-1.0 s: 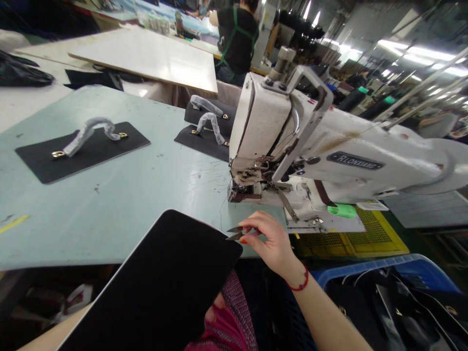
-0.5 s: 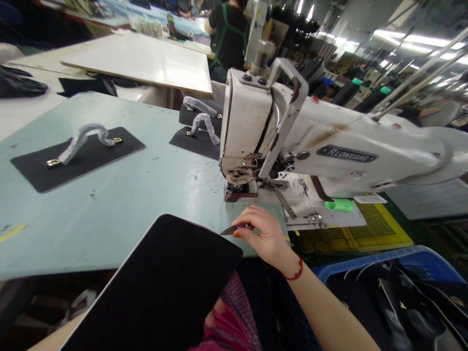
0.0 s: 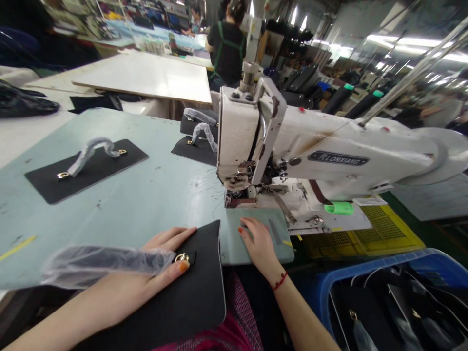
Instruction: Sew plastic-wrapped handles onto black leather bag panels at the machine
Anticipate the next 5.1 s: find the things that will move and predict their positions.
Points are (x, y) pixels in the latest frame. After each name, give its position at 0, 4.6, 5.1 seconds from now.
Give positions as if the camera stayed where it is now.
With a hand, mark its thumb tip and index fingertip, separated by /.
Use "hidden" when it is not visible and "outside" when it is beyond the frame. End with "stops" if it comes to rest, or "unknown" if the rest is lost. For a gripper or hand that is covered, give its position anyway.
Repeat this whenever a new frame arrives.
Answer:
black leather panel with plastic-wrapped handle: (143, 291) (171, 215) (173, 213)
red-handled thread snips: (247, 231) (256, 225) (256, 225)
left hand: (182, 260)/(192, 229) (214, 215)/(208, 187) (215, 215)/(210, 186)

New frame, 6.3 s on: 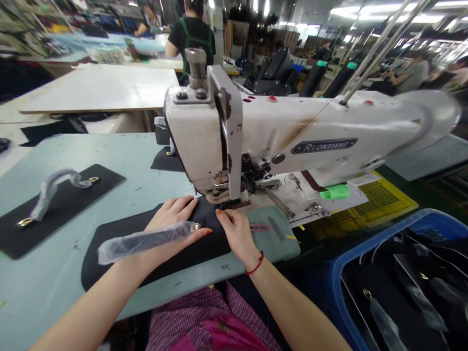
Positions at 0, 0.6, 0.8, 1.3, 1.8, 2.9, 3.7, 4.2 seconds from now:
black leather panel with plastic-wrapped handle: (159, 242) (156, 241) (156, 239) (157, 236) (168, 233) (154, 235) (157, 226) (158, 221)
left hand: (207, 229)/(200, 202) (207, 225)/(200, 202) (206, 220)/(201, 201) (206, 217)/(195, 209) unknown
right hand: (218, 211)/(227, 227) (217, 206)/(226, 225) (217, 207)/(226, 224) (223, 227)/(226, 243) (224, 226)/(226, 244) (221, 226)/(224, 247) (217, 211)/(222, 231) (216, 204)/(214, 223)

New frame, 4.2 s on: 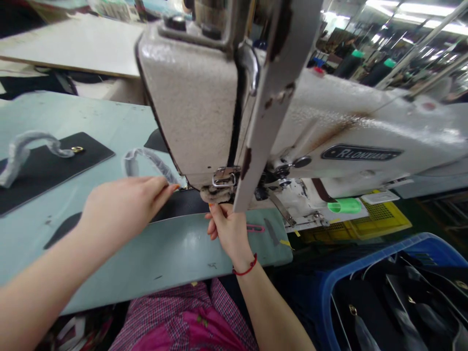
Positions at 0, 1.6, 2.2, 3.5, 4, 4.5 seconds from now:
black leather panel with plastic-wrapped handle: (139, 213) (136, 217) (134, 215) (151, 263) (139, 262) (155, 281)
left hand: (179, 200)/(166, 210) (209, 204)/(197, 221) (209, 200)/(199, 217) (206, 201)/(216, 215) unknown
right hand: (211, 200)/(206, 220) (216, 216)/(210, 229) (218, 239)/(211, 248) (220, 237)/(213, 246) (199, 202)/(187, 204) (201, 206)/(204, 229)

